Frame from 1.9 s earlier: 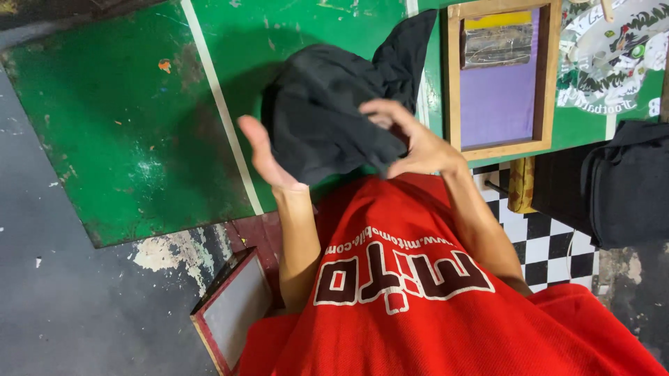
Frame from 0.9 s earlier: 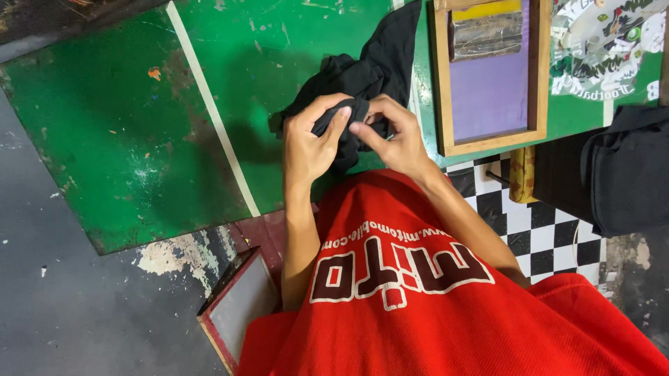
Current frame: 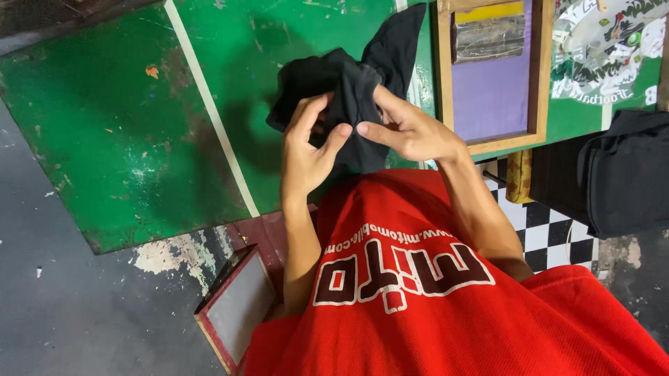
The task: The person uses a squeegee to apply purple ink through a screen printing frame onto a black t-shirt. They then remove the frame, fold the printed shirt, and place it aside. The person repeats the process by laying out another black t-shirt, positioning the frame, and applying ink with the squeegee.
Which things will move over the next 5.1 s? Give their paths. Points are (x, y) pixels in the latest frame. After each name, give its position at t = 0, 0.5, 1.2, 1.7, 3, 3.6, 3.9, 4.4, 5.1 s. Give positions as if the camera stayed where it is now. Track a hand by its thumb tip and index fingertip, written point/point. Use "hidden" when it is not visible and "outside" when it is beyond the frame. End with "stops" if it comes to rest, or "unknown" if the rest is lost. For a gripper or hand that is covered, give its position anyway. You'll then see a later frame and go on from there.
black t-shirt: (347, 86) (349, 88) (351, 91) (314, 90) (344, 87) (341, 82) (338, 79) (344, 95) (337, 88)
left hand: (345, 123)/(335, 95) (328, 122)/(325, 130) (361, 147)/(347, 115) (286, 148)/(254, 109) (267, 139)/(276, 130) (298, 147)/(306, 127) (286, 140)/(292, 124) (301, 174)/(304, 169) (317, 120)/(317, 116)
right hand: (359, 126)/(345, 83) (373, 132)/(389, 42) (381, 159)/(368, 175) (387, 50)/(375, 37) (396, 143)/(402, 137) (409, 112)/(442, 76) (411, 112)/(401, 92) (392, 152)/(388, 153) (313, 132)/(327, 102)

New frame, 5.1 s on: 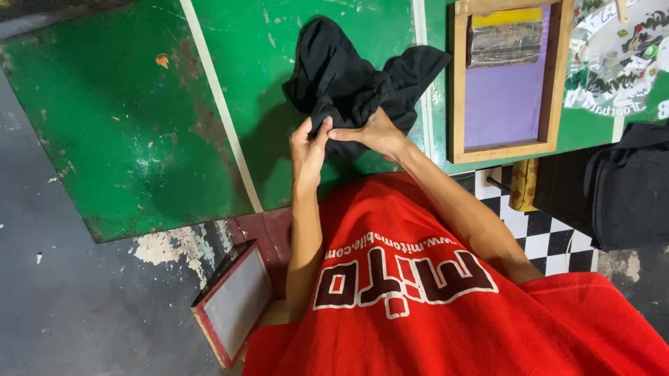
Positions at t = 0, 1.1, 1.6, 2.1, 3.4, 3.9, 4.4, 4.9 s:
black t-shirt: (350, 89) (351, 87) (348, 90) (348, 98) (349, 96) (354, 96) (350, 99) (351, 118)
left hand: (327, 121)/(327, 116) (349, 149)/(350, 133) (347, 137)/(349, 146) (328, 140)/(327, 138) (327, 156)/(294, 108) (333, 133)/(336, 120) (286, 142)/(285, 130) (356, 142)/(353, 145)
right hand: (324, 132)/(339, 103) (351, 144)/(376, 157) (360, 146)/(349, 116) (403, 93)/(400, 73) (365, 123)/(366, 108) (368, 137)/(365, 127) (382, 129)/(386, 114) (410, 82)/(365, 88)

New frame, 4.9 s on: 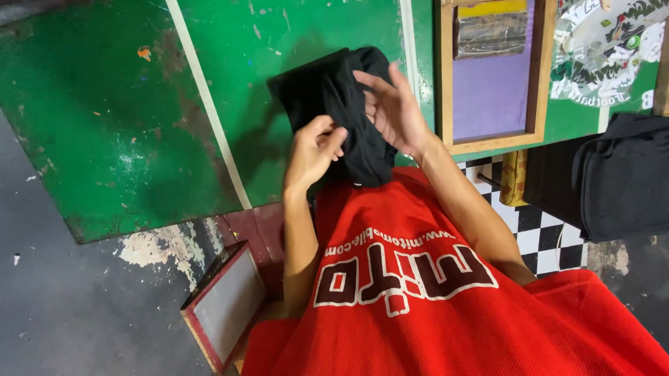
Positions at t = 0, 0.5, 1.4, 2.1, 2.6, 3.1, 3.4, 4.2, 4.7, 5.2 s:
black t-shirt: (337, 107) (337, 104) (340, 107) (341, 98) (345, 83) (338, 84) (336, 99) (337, 94) (339, 108) (339, 118)
left hand: (342, 132)/(339, 135) (348, 130)/(344, 120) (334, 164)/(322, 120) (332, 116)/(328, 136) (361, 117)/(346, 122) (346, 110)/(338, 103) (284, 83)/(300, 78) (345, 125)/(333, 143) (363, 173)/(352, 171) (382, 191)/(371, 174)
right hand: (394, 66)/(350, 76) (370, 110)/(362, 91) (368, 127)/(376, 141) (355, 146)/(355, 125) (367, 101)/(365, 103) (357, 104)/(356, 96) (358, 120)/(359, 122) (357, 137)/(358, 141) (364, 162)/(368, 166) (378, 173)/(384, 180)

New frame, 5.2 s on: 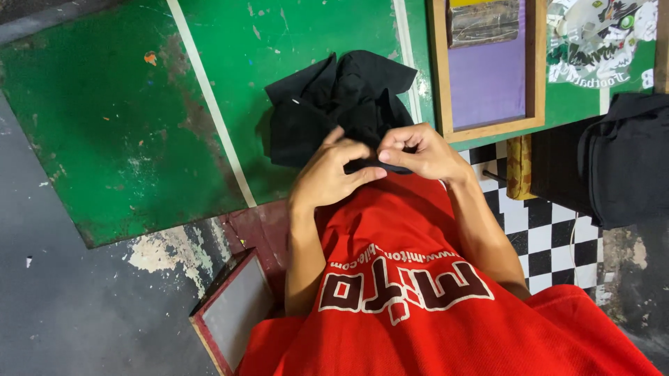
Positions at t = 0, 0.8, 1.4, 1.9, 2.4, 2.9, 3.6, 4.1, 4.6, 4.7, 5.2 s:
black t-shirt: (340, 107) (352, 99) (337, 75) (346, 95) (350, 80) (347, 86) (346, 102) (361, 106) (339, 88) (338, 90) (335, 81)
left hand: (384, 174)/(373, 159) (369, 155)/(369, 159) (360, 109)/(359, 107) (352, 140)/(351, 146) (371, 128)/(358, 139) (340, 118)/(337, 126) (346, 160)/(335, 170) (338, 172)/(311, 184) (340, 130)/(323, 146) (333, 125)/(316, 144) (322, 131)/(306, 149)
right hand: (380, 159)/(386, 165) (408, 128)/(408, 134) (375, 94)/(355, 61) (436, 45)/(437, 48) (373, 135)/(362, 105) (412, 100)/(411, 97) (395, 136)/(402, 131) (476, 30)/(484, 40) (352, 122)/(358, 122) (374, 94)/(383, 91) (419, 32)/(417, 20)

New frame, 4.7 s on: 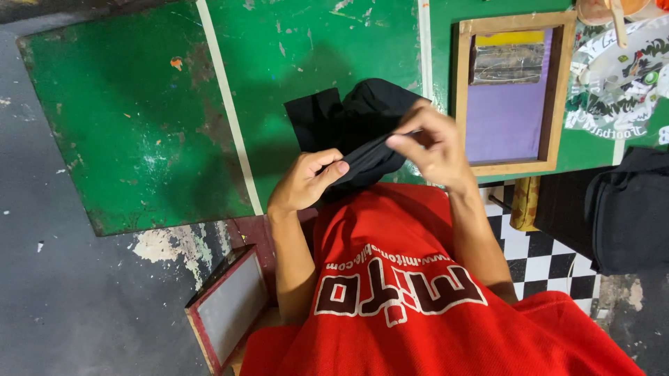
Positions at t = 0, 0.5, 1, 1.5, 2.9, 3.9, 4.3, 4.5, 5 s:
black t-shirt: (355, 131) (353, 121) (351, 127) (345, 130) (354, 142) (383, 228) (435, 222) (463, 218) (455, 188)
left hand: (346, 163)/(327, 177) (335, 170)/(317, 183) (320, 176)/(312, 193) (335, 184)/(326, 197) (321, 163)/(315, 154) (376, 214)/(364, 202) (377, 253)/(362, 222) (365, 234)/(357, 224) (408, 221)/(396, 175)
right hand: (389, 140)/(398, 138) (441, 82)/(440, 73) (431, 105)/(435, 108) (339, 189)/(339, 182) (346, 177)/(378, 131) (396, 218)/(400, 220) (523, 189)/(505, 190) (611, 193)/(570, 179) (531, 163)/(507, 135)

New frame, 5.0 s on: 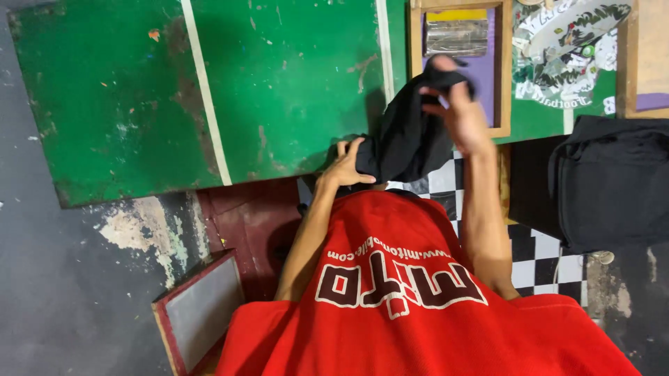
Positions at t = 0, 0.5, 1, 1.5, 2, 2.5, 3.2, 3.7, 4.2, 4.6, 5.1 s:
black t-shirt: (410, 134) (339, 172) (343, 111) (326, 73) (312, 92) (307, 89) (294, 67) (300, 76) (293, 72) (310, 72) (308, 59)
left hand: (374, 183)/(363, 141) (309, 159)/(310, 149) (235, 129)/(233, 125) (271, 113)/(256, 106) (263, 128)/(247, 123) (240, 62)/(233, 55) (251, 85)/(239, 67) (242, 66)/(227, 52) (231, 64)/(212, 47) (231, 84)/(223, 80) (256, 77)/(258, 89)
right hand: (462, 77)/(443, 61) (357, 146)/(369, 156) (437, 74)/(445, 65) (357, 98)/(371, 70) (346, 142)/(363, 143) (346, 35)/(360, 15) (331, 60)/(353, 38) (329, 55)/(355, 27) (328, 40)/(352, 18) (233, 46)/(232, 22) (210, 5)/outside

